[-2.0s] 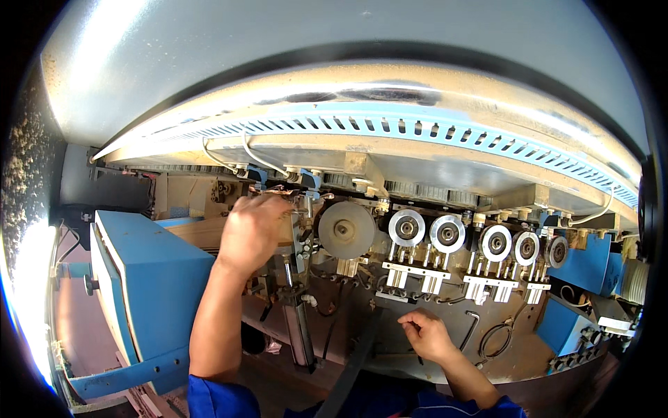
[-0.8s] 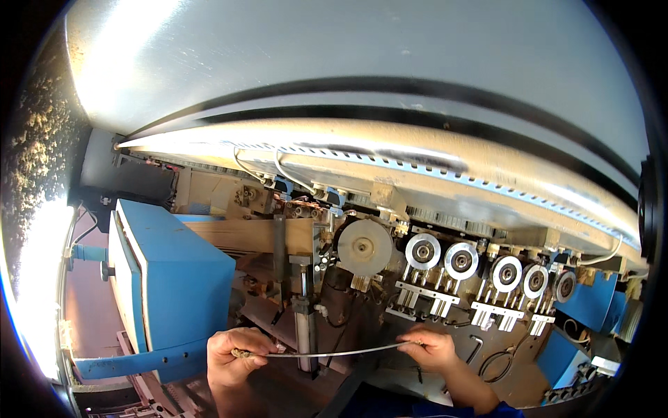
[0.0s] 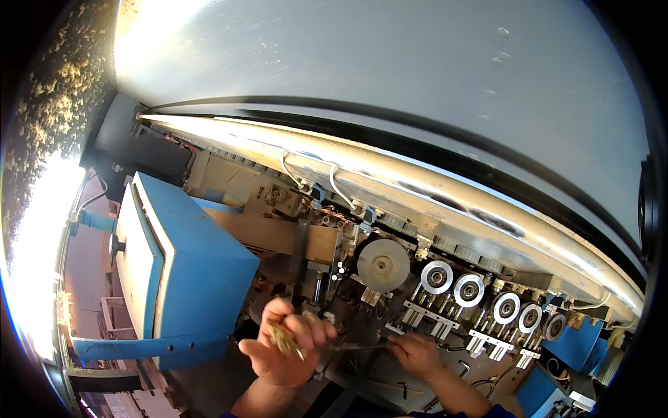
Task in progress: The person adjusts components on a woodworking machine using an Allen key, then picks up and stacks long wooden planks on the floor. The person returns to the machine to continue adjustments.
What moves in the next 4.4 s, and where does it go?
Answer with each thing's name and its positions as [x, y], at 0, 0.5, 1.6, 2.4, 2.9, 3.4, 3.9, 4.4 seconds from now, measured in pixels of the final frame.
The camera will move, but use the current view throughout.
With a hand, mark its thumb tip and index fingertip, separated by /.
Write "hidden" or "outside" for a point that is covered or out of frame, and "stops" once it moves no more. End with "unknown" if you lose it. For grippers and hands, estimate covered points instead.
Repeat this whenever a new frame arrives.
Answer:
long metal scraper blade with wrapped handle: [328, 344] [262, 232] [292, 206] [280, 189] [293, 202] [262, 251] [324, 321] [314, 339]
left hand: [243, 349]/[283, 308] [215, 205]/[215, 183] [266, 182]/[268, 175] [246, 166]/[253, 160] [261, 182]/[263, 175] [191, 256]/[198, 232] [236, 310]/[246, 304] [225, 305]/[236, 300]
right hand: [388, 348]/[390, 339] [397, 349]/[396, 342] [405, 354]/[405, 349] [402, 352]/[402, 348] [404, 353]/[405, 348] [394, 344]/[395, 337] [417, 290]/[398, 289] [407, 325]/[403, 320]

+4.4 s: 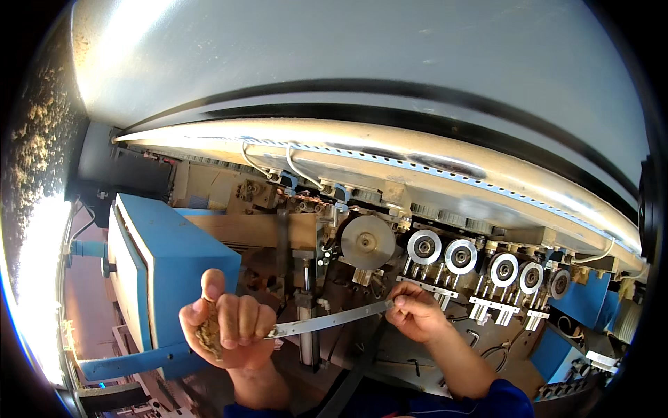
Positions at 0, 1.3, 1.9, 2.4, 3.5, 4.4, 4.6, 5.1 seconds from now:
long metal scraper blade with wrapped handle: [300, 327] [302, 190] [325, 196] [332, 227] [396, 291] [337, 218] [332, 219] [338, 221]
left hand: [201, 304]/[210, 297] [268, 155]/[278, 154] [302, 175]/[309, 176] [348, 229]/[342, 219] [304, 260]/[310, 254] [354, 297]/[357, 290] [362, 300]/[366, 292] [363, 303]/[369, 295]
right hand: [400, 301]/[395, 296] [408, 335]/[407, 338] [412, 338]/[411, 341] [409, 322]/[413, 296] [457, 301]/[452, 301] [354, 234]/[355, 227] [348, 233]/[348, 225] [354, 252]/[351, 242]

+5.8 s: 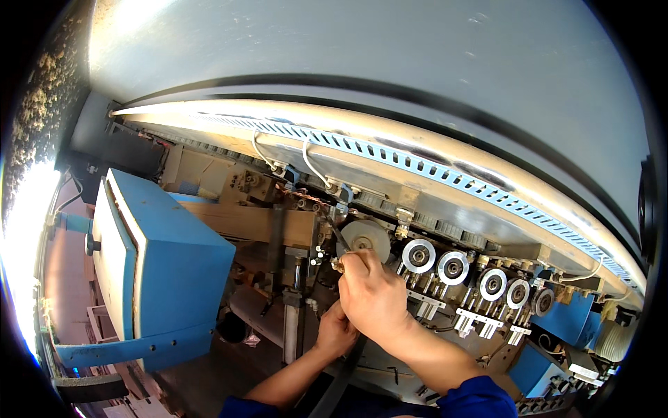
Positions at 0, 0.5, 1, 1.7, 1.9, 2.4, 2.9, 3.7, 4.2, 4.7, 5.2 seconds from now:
long metal scraper blade with wrapped handle: [340, 239] [339, 240] [339, 241] [356, 224] [355, 225] [336, 230] [411, 367] [389, 394] hidden hidden hidden
left hand: [361, 316]/[362, 306] [357, 313]/[358, 304] [356, 308]/[354, 298] [357, 308]/[366, 302] [361, 309]/[370, 303] [351, 315]/[358, 309] [308, 326]/[309, 320] [270, 417]/[271, 413] outside outside [146, 379]/[147, 377]
right hand: [348, 276]/[347, 265] [348, 278]/[347, 265] [337, 283]/[338, 275] [376, 241]/[372, 235] [368, 243]/[366, 239] [346, 271]/[344, 260] [435, 407]/[432, 407] [410, 407]/[418, 398] [355, 404]/[358, 403] [294, 366]/[296, 363] [165, 319]/[167, 319]

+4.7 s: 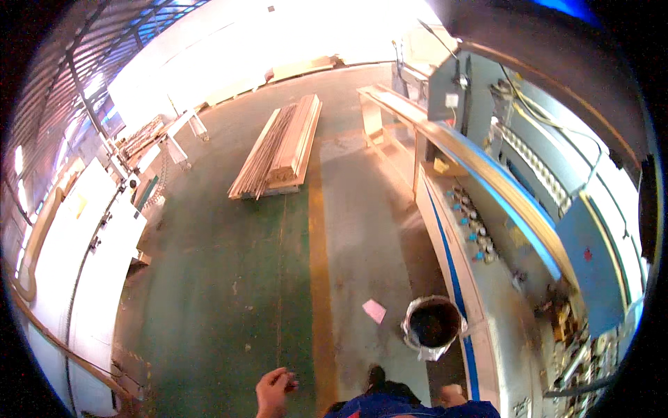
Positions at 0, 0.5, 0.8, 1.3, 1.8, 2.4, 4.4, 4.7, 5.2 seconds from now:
left hand: [285, 374]/[285, 372] [253, 252]/[257, 252] [263, 151]/[266, 154] [289, 91]/[292, 89] [299, 85]/[300, 84] [305, 82]/[306, 82] [423, 71]/[430, 68] [426, 76]/[430, 75] [418, 71]/[421, 71]
right hand: [439, 399]/[442, 399] [376, 245]/[377, 248] [371, 229]/[372, 233] [380, 173]/[381, 176] [368, 158]/[368, 159] [355, 130]/[355, 135] [399, 81]/[399, 83] [397, 80]/[396, 83] [403, 79]/[403, 81]

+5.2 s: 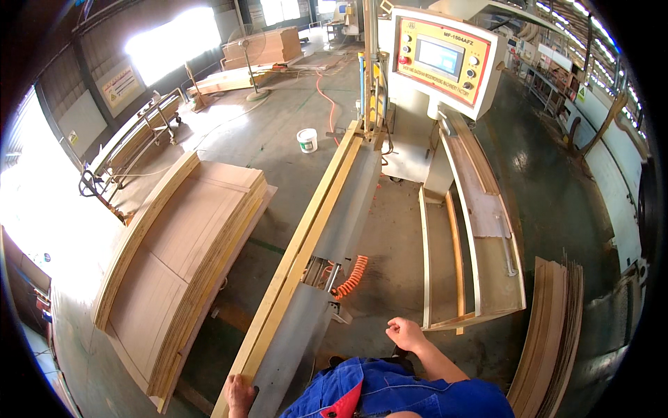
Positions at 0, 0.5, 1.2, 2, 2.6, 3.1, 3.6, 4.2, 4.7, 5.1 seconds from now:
long narrow wooden plank: [308, 248] [324, 242] [341, 203] [339, 214] [343, 211] [345, 201] [354, 224] stops
left hand: [250, 387]/[242, 380] [268, 380]/[260, 368] [310, 286]/[300, 279] [281, 349]/[272, 342] [279, 340]/[271, 339] [286, 324]/[284, 314] [420, 378]/[417, 361] [527, 338]/[522, 328] [552, 262]/[545, 256] [507, 283]/[501, 287]
right hand: [386, 332]/[389, 326] [391, 335]/[395, 329] [425, 351]/[430, 348] [420, 360]/[424, 356] [428, 374]/[432, 372] [425, 389]/[426, 387] outside [517, 408]/[512, 413] [550, 335]/[549, 336] [576, 255]/[576, 257]

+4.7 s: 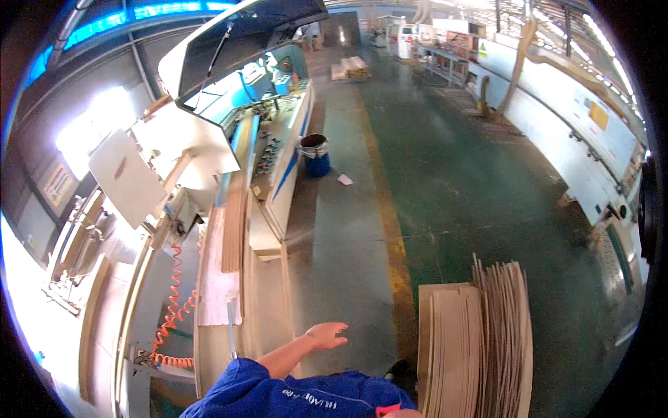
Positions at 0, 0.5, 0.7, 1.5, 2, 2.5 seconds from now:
left hand: [347, 341]/[344, 327] [304, 359]/[300, 362] [325, 303]/[325, 303] [337, 200]/[333, 206] [329, 140]/[326, 145] [319, 118]/[318, 123]
right hand: [416, 407]/[412, 410] [476, 272]/[474, 275] [455, 246]/[454, 251] [421, 157]/[422, 159] [399, 128]/[398, 130] [378, 121]/[378, 121]

